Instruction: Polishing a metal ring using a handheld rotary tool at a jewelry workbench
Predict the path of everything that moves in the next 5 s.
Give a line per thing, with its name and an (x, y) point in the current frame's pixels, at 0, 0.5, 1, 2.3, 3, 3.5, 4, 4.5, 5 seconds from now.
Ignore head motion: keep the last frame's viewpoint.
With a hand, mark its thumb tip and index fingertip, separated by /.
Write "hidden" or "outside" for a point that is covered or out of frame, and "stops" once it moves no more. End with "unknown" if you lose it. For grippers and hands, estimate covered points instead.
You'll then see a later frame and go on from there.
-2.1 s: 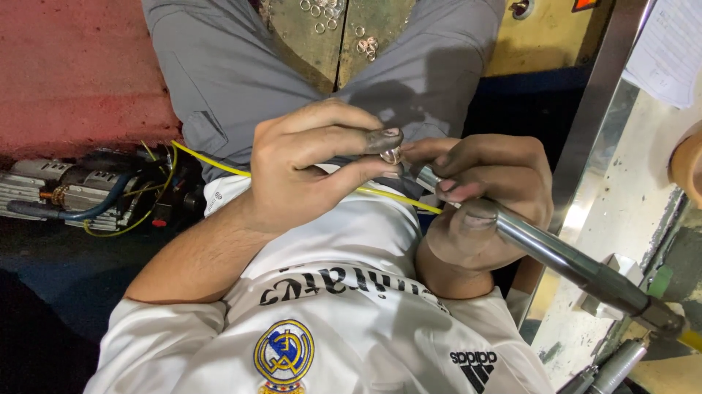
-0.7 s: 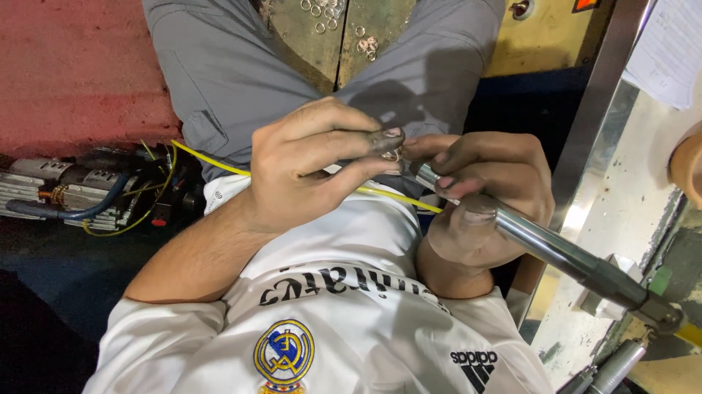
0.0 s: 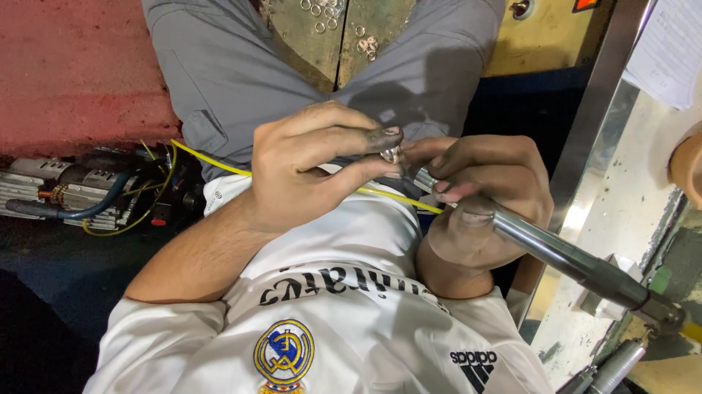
left hand: (399, 171)/(382, 152) (401, 171)/(386, 151) (401, 175)/(385, 152) (399, 167)/(387, 155) (393, 163)/(386, 156) (399, 169)/(384, 147) (390, 163)/(368, 153) (394, 163)/(376, 154) (393, 163)/(374, 157)

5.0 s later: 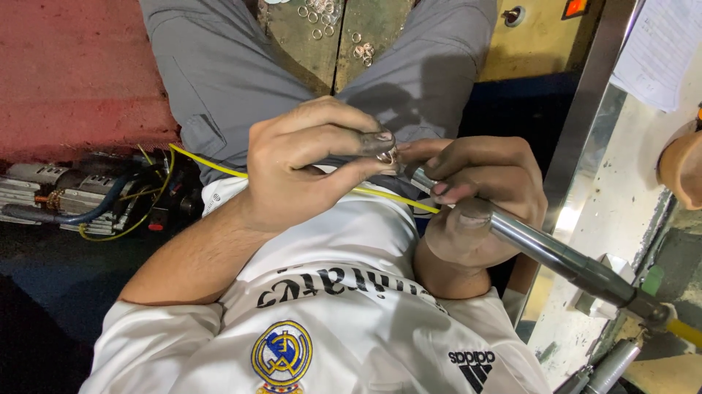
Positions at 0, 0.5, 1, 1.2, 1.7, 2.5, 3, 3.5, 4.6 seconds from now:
right hand: (487, 213)/(451, 182) (479, 213)/(444, 184) (478, 211)/(443, 184) (477, 211)/(448, 185) (476, 209)/(446, 185) (486, 213)/(446, 187) (493, 222)/(453, 193) (473, 222)/(440, 193) (475, 215)/(447, 188)

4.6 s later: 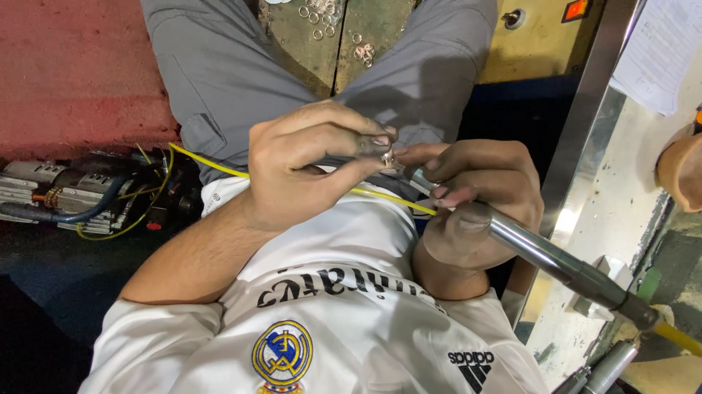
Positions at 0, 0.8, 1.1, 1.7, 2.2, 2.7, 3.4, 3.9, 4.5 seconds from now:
left hand: (392, 159)/(364, 164) (392, 167)/(374, 156) (394, 171)/(376, 154) (394, 168)/(378, 157) (392, 169)/(367, 159) (392, 166)/(374, 155) (396, 170)/(378, 159) stops
right hand: (478, 216)/(449, 188) (484, 219)/(450, 188) (481, 208)/(451, 190) (490, 224)/(452, 191) (490, 220)/(447, 191) (472, 208)/(442, 186) (487, 208)/(453, 188) (493, 214)/(455, 190) (482, 216)/(447, 185)

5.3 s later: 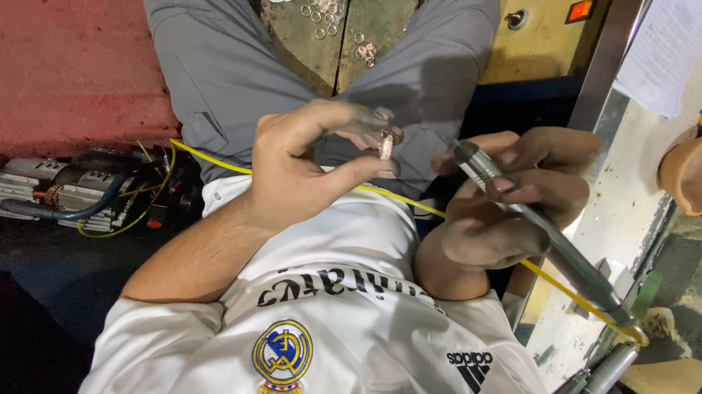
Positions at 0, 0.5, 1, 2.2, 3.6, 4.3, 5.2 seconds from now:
metal ring: (386, 146) (382, 143) (387, 143) (389, 165) (382, 165) stops
handheld rotary tool with yellow hose: (540, 232) (508, 207) (550, 223) (537, 250) (533, 248) (529, 248) (523, 245)
left hand: (396, 168)/(373, 126) (393, 156)/(373, 153) (396, 165)/(381, 154) (400, 188)/(379, 159) stops
right hand: (539, 243)/(512, 179) (494, 191)/(501, 168) (516, 228)/(491, 170) (483, 231)/(442, 201) (478, 230)/(438, 202) (484, 231)/(443, 198) (475, 217)/(442, 192)

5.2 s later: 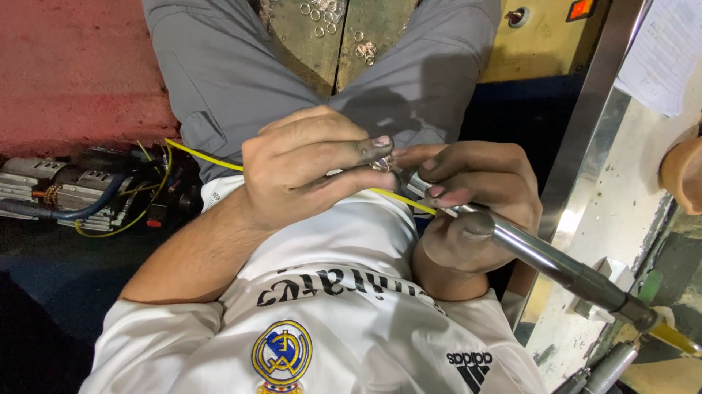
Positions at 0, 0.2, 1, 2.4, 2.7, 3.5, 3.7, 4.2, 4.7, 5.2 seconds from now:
left hand: (400, 185)/(376, 154) (398, 185)/(374, 154) (400, 184)/(377, 150) (397, 186)/(373, 155) (396, 184)/(375, 154) (396, 184)/(376, 156) (393, 183)/(377, 157) (394, 182)/(382, 138) (388, 175)/(368, 152) (392, 175)/(372, 150)
right hand: (476, 218)/(443, 192) (482, 226)/(441, 194) (482, 224)/(441, 191) (470, 217)/(437, 193) (468, 210)/(438, 194) (482, 224)/(437, 196) (475, 223)/(439, 194) (480, 229)/(438, 204) (462, 223)/(432, 199) (471, 219)/(438, 195)

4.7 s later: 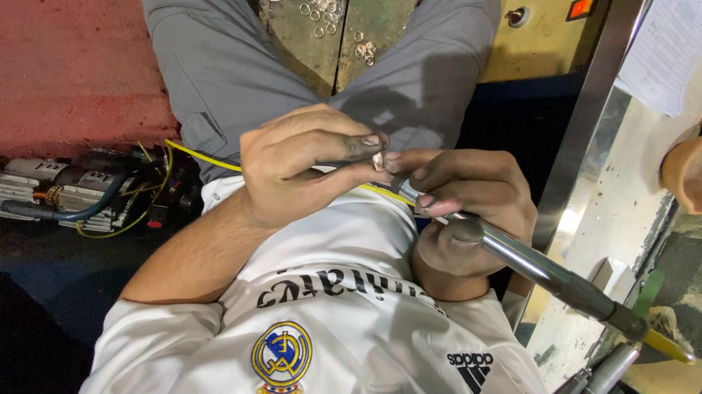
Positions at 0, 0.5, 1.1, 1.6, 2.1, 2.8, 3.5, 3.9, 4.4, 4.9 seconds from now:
handheld rotary tool with yellow hose: (516, 254) (519, 250) (518, 248) (517, 247) (519, 246) (529, 248) stops
left hand: (387, 175)/(367, 152) (391, 175)/(371, 150) (392, 179)/(367, 151) (392, 185)/(366, 153) (396, 187)/(369, 152) stops
right hand: (461, 223)/(431, 200) (469, 220)/(437, 195) (465, 217)/(437, 194) (458, 219)/(436, 195) (458, 218)/(433, 197) (472, 230)/(435, 205) (454, 230)/(440, 203) (464, 226)/(437, 203) (473, 226)/(437, 202) (479, 227)/(437, 204)

